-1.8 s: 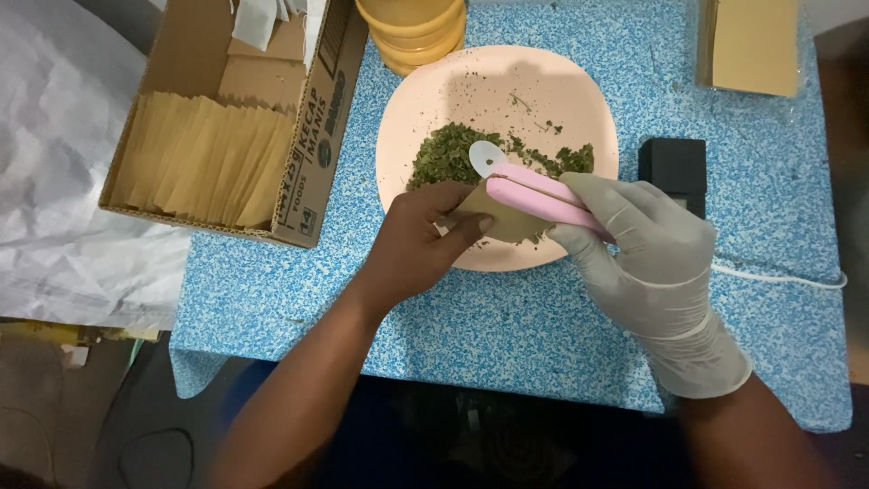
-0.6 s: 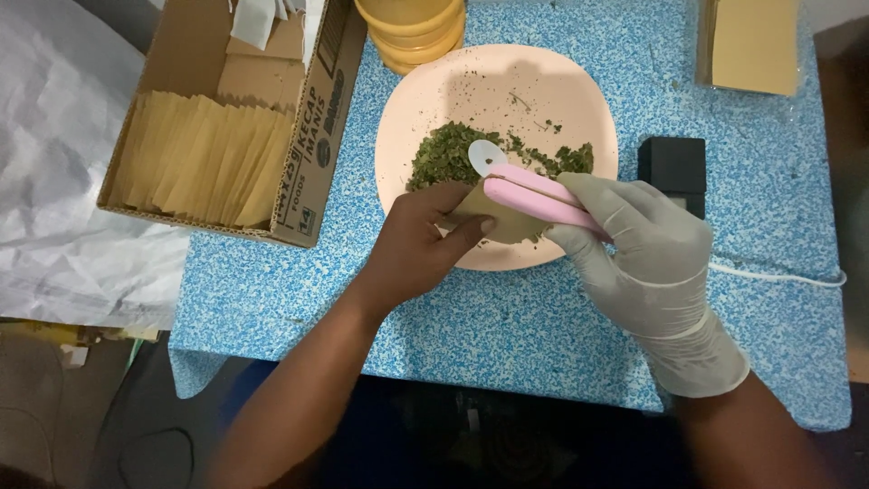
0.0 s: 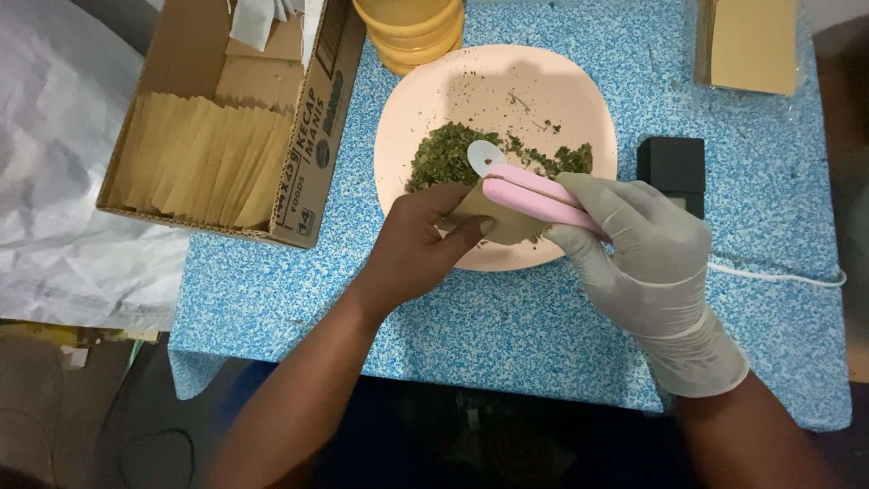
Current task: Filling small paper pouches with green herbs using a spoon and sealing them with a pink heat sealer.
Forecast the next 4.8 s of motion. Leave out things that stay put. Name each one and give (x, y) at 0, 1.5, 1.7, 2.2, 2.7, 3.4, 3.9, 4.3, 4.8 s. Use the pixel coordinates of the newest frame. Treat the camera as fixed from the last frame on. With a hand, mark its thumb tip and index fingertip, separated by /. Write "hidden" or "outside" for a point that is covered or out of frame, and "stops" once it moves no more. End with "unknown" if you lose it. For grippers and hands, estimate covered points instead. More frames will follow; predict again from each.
pink heat sealer: (547, 201) (548, 202) (548, 202) (748, 111) (757, 146) (781, 186) stops
brown paper pouch: (498, 216) (499, 218) (499, 218) (497, 194) (501, 198) (503, 189) (500, 188) (497, 223) (435, 164)
left hand: (486, 220)/(497, 200) (487, 219)/(496, 204) (487, 219)/(498, 205) (479, 209)/(487, 183) (491, 210)/(495, 177) (494, 206)/(496, 178) (492, 195)/(484, 167) (461, 181)/(469, 140) (369, 151)/(374, 121)
right hand: (552, 216)/(566, 179) (553, 216)/(565, 179) (551, 217)/(566, 178) (733, 138)/(763, 112) (756, 170)/(778, 166) (691, 150)/(690, 192) (536, 221)/(546, 182) (543, 223)/(541, 192) (560, 210)/(568, 153)

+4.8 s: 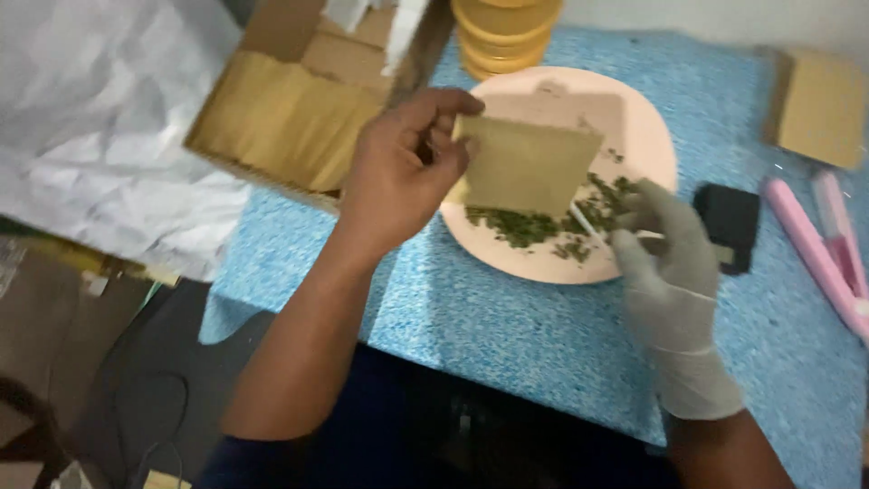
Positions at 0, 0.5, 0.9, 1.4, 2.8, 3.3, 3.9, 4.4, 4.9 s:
brown paper pouch: (523, 166) (205, 59) (191, 75) (188, 82) (229, 87) (233, 89) hidden hidden hidden
left hand: (463, 141)/(477, 115) (164, 73)/(123, 45) (153, 99)/(145, 81) (156, 108)/(139, 88) (199, 116)/(184, 95) (218, 108)/(190, 68) (347, 45)/(332, 10) (352, 86)/(345, 32) (350, 86)/(347, 31)
right hand: (620, 233)/(639, 181) (522, 190)/(521, 143) (519, 194)/(518, 157) (524, 194)/(530, 154) (531, 193)/(531, 153) (535, 191)/(536, 145) (531, 188)/(538, 146) (530, 189)/(536, 148) (538, 189)/(537, 150)

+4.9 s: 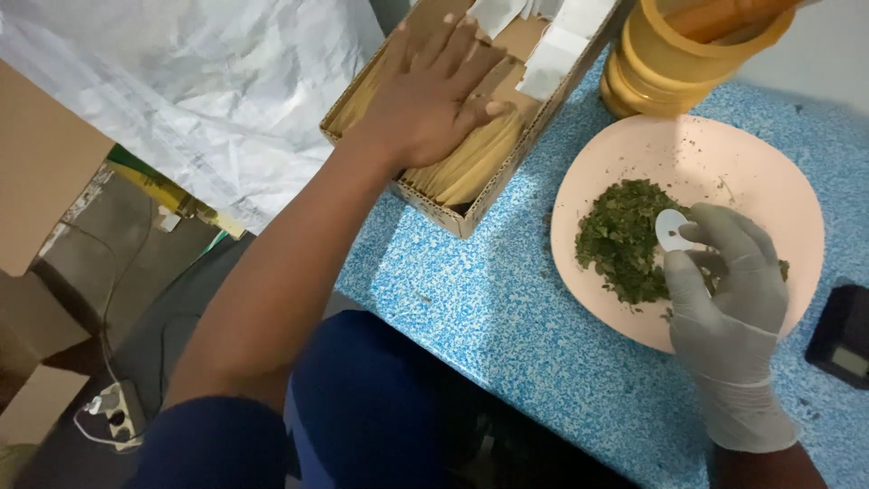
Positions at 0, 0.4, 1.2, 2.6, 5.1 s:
left hand: (505, 106)/(507, 46) (506, 112)/(513, 56) (542, 133)/(483, 137) (702, 216)/(709, 172) outside
right hand: (678, 254)/(687, 213) (693, 255)/(711, 208) (694, 254)/(708, 208) (715, 232)/(746, 206) (727, 239)/(738, 211)

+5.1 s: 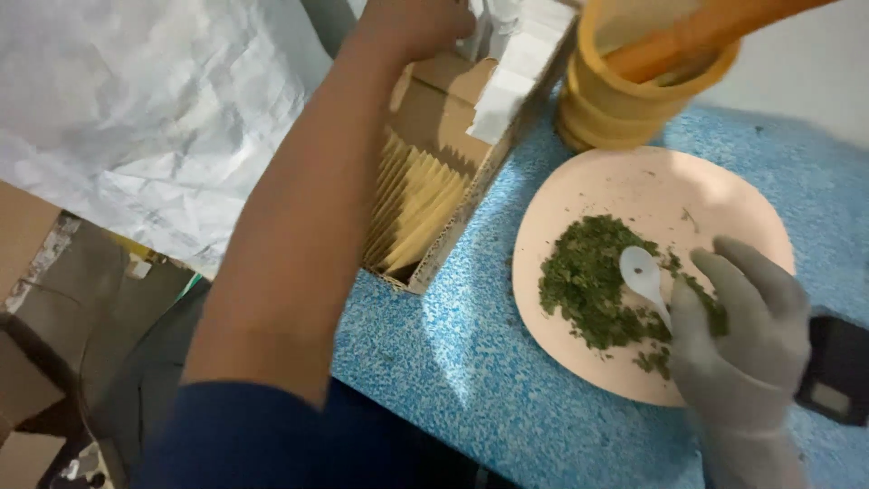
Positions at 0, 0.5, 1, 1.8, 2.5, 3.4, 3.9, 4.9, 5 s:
small white plastic spoon: (648, 283) (648, 283) (648, 283) (652, 287) (670, 265) (794, 246) (705, 270) (711, 286) hidden
white filter paper pouch: hidden (652, 251) (693, 282) (637, 240) (637, 247) (649, 263) (656, 268) (666, 276) (671, 277)
left hand: (453, 20)/(440, 12) (626, 261)/(649, 235) (695, 300)/(706, 264) (606, 217)/(621, 231) (612, 230)/(614, 242) (624, 248)/(634, 252) (637, 256)/(648, 250) (633, 251)/(632, 244) (635, 251)/(643, 245)
right hand: (694, 284)/(701, 256) (736, 310)/(755, 255) (726, 287)/(772, 253) (667, 330)/(684, 330) (717, 291)/(720, 294) (819, 268)/outside (806, 300)/(754, 293) (730, 285)/(737, 290) (730, 285)/(739, 283)

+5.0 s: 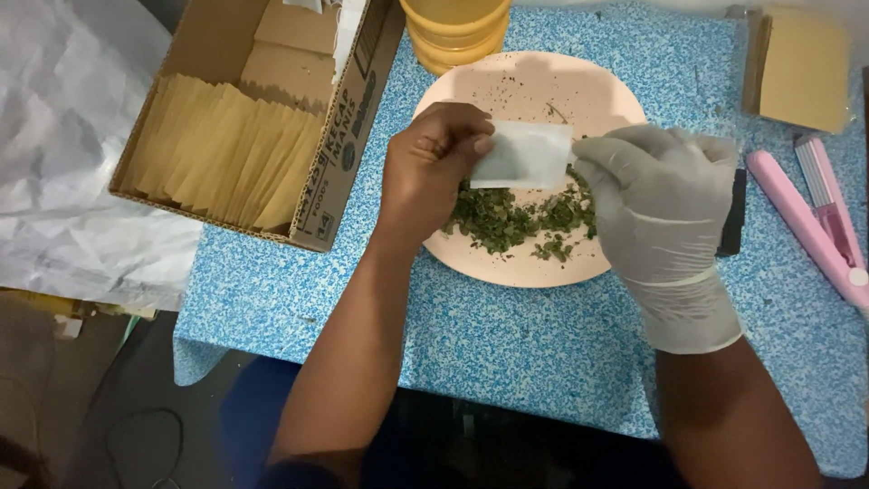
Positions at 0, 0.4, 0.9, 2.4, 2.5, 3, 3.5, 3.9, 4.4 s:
small white plastic spoon: hidden hidden hidden hidden hidden hidden (573, 146) (572, 134) (589, 117)
white filter paper pouch: (521, 155) (529, 149) (527, 144) (527, 141) (526, 143) (529, 144) (520, 134) (504, 125) (482, 109)
left hand: (485, 140)/(488, 131) (499, 157)/(498, 130) (498, 152)/(496, 121) (497, 148)/(493, 119) (499, 150)/(495, 119) (507, 153)/(498, 121) (493, 145)/(485, 116) (482, 136)/(467, 104) (466, 125)/(438, 74)
right hand: (575, 148)/(581, 144) (582, 157)/(584, 147) (587, 152)/(584, 145) (588, 155)/(582, 144) (586, 145)/(582, 145) (581, 153)/(576, 152) (597, 151)/(589, 139) (605, 143)/(599, 132) (630, 134)/(623, 119)

